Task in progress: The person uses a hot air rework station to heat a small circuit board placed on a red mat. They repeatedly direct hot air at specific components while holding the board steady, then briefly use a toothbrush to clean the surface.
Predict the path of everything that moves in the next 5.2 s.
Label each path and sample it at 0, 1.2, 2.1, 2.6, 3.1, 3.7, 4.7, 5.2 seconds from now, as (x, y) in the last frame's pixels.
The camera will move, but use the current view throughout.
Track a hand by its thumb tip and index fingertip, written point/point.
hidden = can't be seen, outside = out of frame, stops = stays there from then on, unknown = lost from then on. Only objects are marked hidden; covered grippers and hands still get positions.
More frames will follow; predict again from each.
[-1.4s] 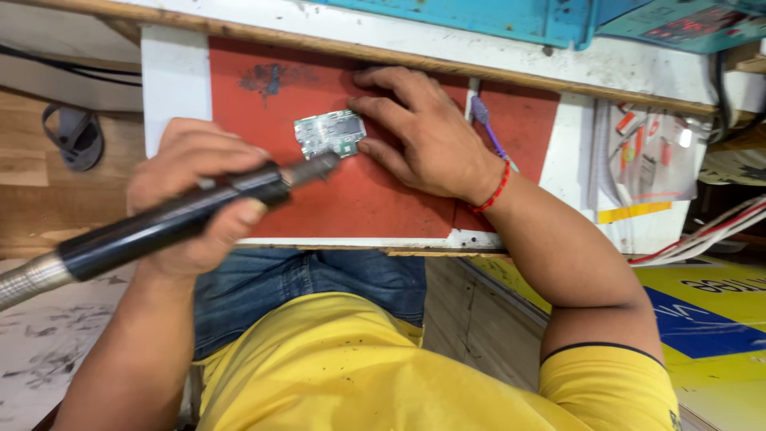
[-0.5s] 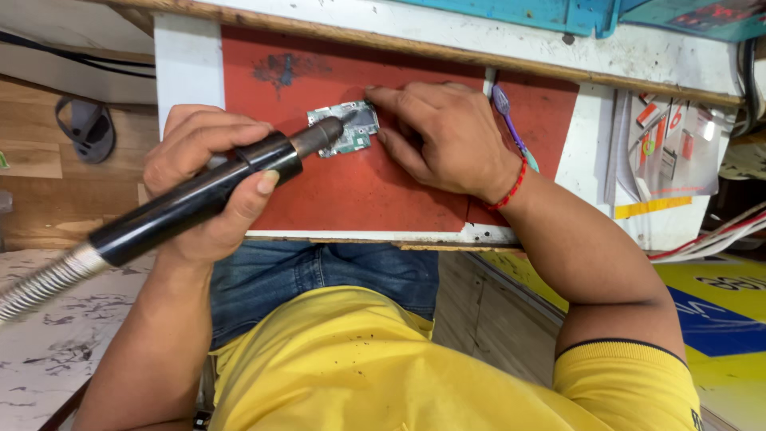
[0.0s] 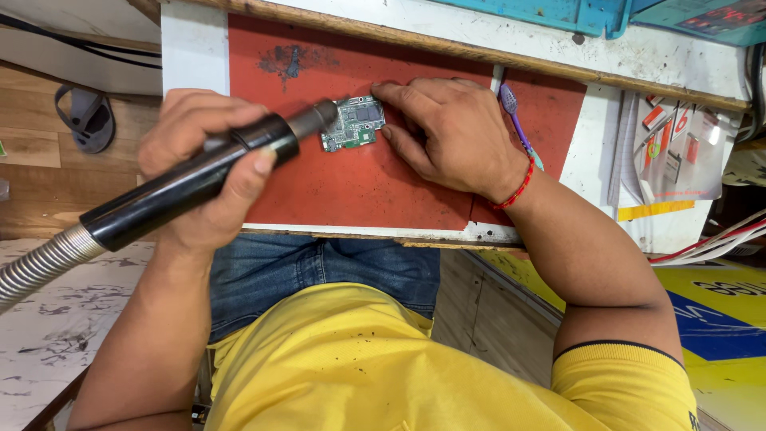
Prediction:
black hot air gun: (197, 180) (163, 163) (144, 182) (120, 179) (96, 161) (149, 194) (176, 205) (159, 202)
small green circuit board: (351, 123) (324, 111) (310, 101) (310, 89) (321, 91) (320, 95) (327, 111) (322, 114)
left hand: (276, 152)/(259, 121) (261, 148)/(236, 99) (229, 156)/(210, 117) (205, 150)/(196, 120) (171, 113)/(158, 87) (240, 180)/(230, 138) (262, 197)/(250, 151) (244, 174)/(224, 126)
right hand: (388, 130)/(379, 90) (367, 118)/(354, 78) (352, 112)/(339, 70) (340, 122)/(332, 58) (350, 119)/(340, 60) (366, 109)/(339, 63) (371, 118)/(349, 76) (360, 125)/(349, 83)

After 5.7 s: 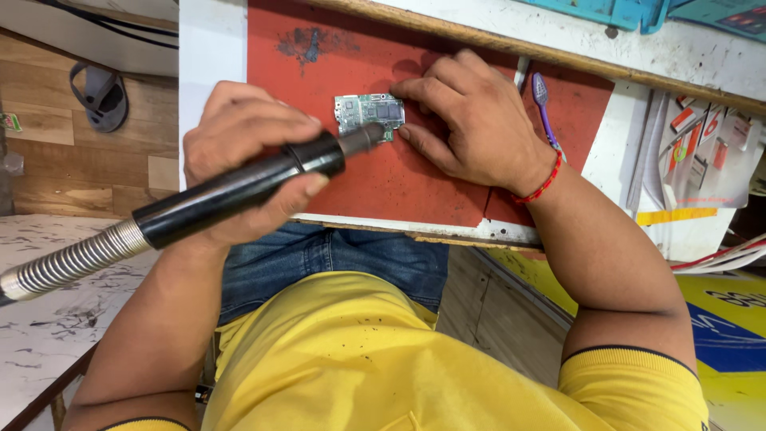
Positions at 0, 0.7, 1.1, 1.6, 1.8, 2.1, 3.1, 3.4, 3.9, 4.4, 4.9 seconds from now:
black hot air gun: (244, 188) (238, 184) (234, 172) (219, 170) (215, 170) (207, 174) (221, 162) (190, 156) (152, 130) (141, 142) (105, 125)
small green circuit board: (369, 117) (369, 113) (367, 109) (371, 101) (374, 95) (375, 95) (472, 62) (472, 62) (412, 52) (400, 70) (394, 53)
left hand: (324, 184)/(308, 136) (317, 179)/(303, 133) (316, 165)/(302, 122) (299, 147)/(280, 108) (292, 146)/(276, 108) (289, 149)/(280, 112) (333, 135)/(302, 83) (309, 118)/(286, 70) (285, 92)/(268, 42) (264, 96)/(237, 60) (220, 70)/(202, 37)
right hand: (406, 131)/(399, 90) (406, 129)/(401, 91) (404, 122)/(401, 83) (406, 114)/(405, 76) (411, 109)/(409, 68) (398, 134)/(396, 65) outside (726, 11)/outside (425, 129)/(439, 13) (430, 120)/(427, 26) (435, 89)/(423, 7)

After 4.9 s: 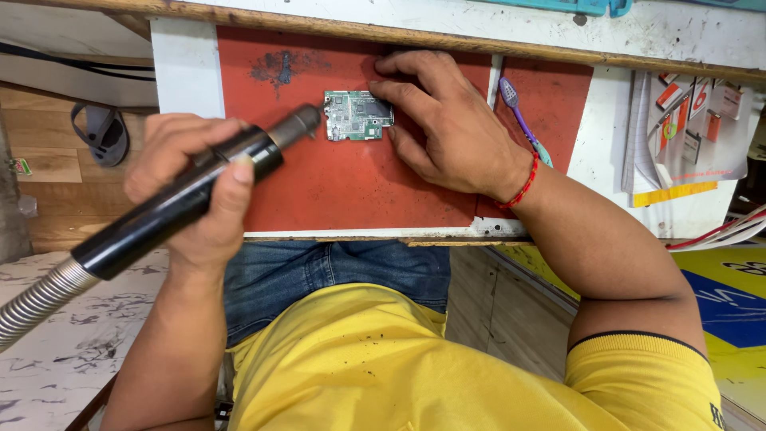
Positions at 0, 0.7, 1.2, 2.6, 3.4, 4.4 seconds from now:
black hot air gun: (183, 199) (231, 202) (229, 213) (232, 200) (226, 199) (234, 234)
small green circuit board: (358, 115) (353, 131) (349, 132) (352, 131) (350, 115) (356, 138)
left hand: (246, 156)/(230, 132) (298, 179)/(278, 141) (302, 201)/(288, 161) (306, 185)/(286, 145) (297, 172)/(277, 132) (308, 215)/(288, 174)
right hand: (393, 132)/(373, 83) (387, 140)/(371, 97) (385, 139)/(376, 103) (386, 139)/(382, 102) (386, 130)/(378, 86) (390, 152)/(382, 101)

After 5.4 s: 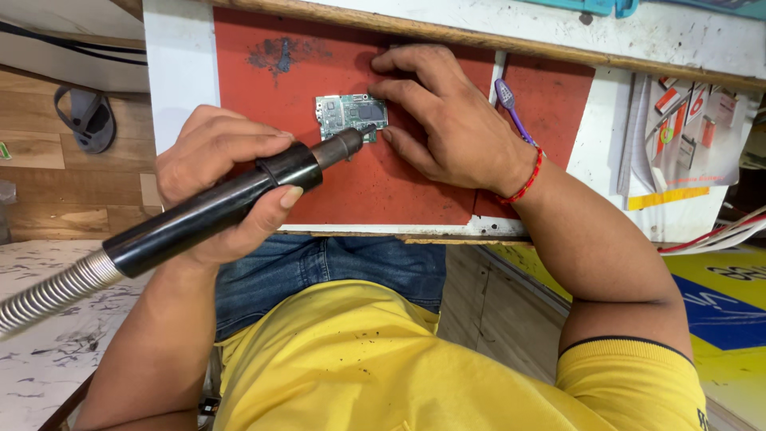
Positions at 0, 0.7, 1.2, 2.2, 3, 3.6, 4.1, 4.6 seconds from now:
black hot air gun: (219, 207) (210, 201) (223, 215) (214, 204) (188, 200) (176, 204) (180, 206) (192, 200)
small green circuit board: (351, 117) (354, 122) (352, 123) (371, 115) (372, 110) (376, 115) (377, 128) (381, 123)
left hand: (297, 181)/(276, 138) (294, 188)/(282, 144) (304, 195)/(289, 149) (290, 177)/(277, 139) (275, 169)/(262, 134) (257, 182)/(251, 148) (258, 179)/(246, 143) (258, 166)/(250, 134)
right hand: (392, 138)/(375, 88) (392, 140)/(376, 91) (388, 139)/(373, 93) (389, 148)/(381, 90) (394, 141)/(379, 80) (396, 145)/(382, 85) (396, 156)/(382, 95) (400, 152)/(392, 94)

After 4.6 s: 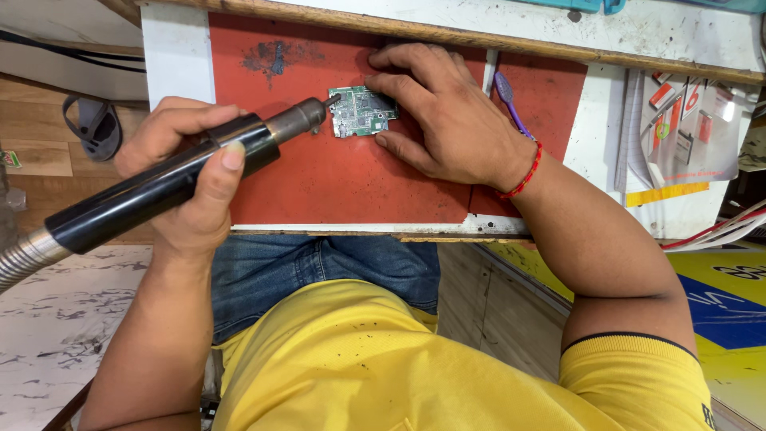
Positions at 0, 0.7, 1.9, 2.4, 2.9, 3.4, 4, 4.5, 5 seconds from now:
black hot air gun: (170, 182) (215, 209) (212, 213) (215, 222) (173, 193) (153, 169) (173, 186) (182, 183) (181, 186)
small green circuit board: (361, 111) (356, 124) (344, 125) (340, 133) (353, 114) (338, 98) (341, 91) (341, 88) (345, 98)
left hand: (233, 148)/(227, 119) (293, 186)/(280, 147) (294, 201)/(277, 163) (291, 204)/(275, 163) (248, 159)/(227, 125) (232, 142)/(218, 109) (253, 169)/(241, 135) (259, 162)/(244, 124) (255, 161)/(238, 125)
right hand: (382, 141)/(370, 82) (380, 152)/(368, 92) (382, 138)/(377, 101) (373, 147)/(370, 108) (387, 127)/(373, 86) (357, 129)/(340, 67) (366, 119)/(343, 60) (366, 117)/(344, 57) (370, 125)/(349, 68)

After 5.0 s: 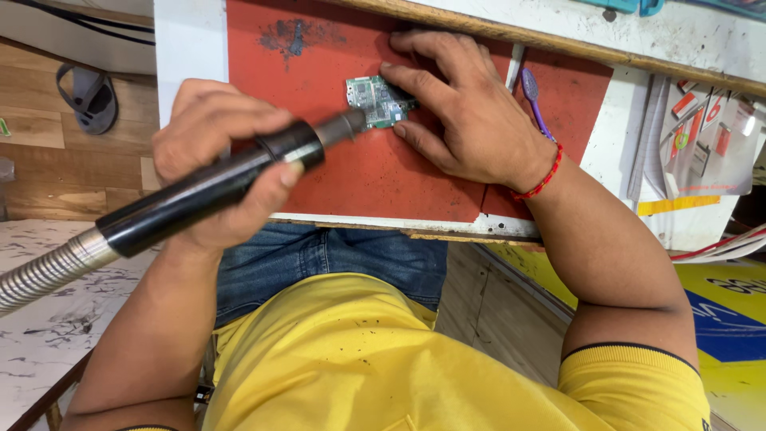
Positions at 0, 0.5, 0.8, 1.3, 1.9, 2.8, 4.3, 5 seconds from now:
black hot air gun: (217, 187) (232, 193) (214, 180) (210, 183) (214, 200) (215, 186) (216, 164) (223, 167)
small green circuit board: (381, 102) (400, 114) (392, 107) (386, 107) (385, 107) (379, 99) stops
left hand: (293, 165)/(276, 125) (312, 165)/(292, 129) (300, 160)/(280, 122) (300, 166)/(280, 128) (292, 177)/(280, 145) (297, 164)/(280, 121) (305, 155)/(289, 107) (299, 147)/(275, 98)
right hand: (402, 130)/(388, 72) (419, 141)/(410, 82) (413, 136)/(402, 77) (406, 136)/(395, 77) (405, 138)/(396, 80) (415, 115)/(401, 66) (409, 106)/(399, 52) (411, 111)/(400, 58)

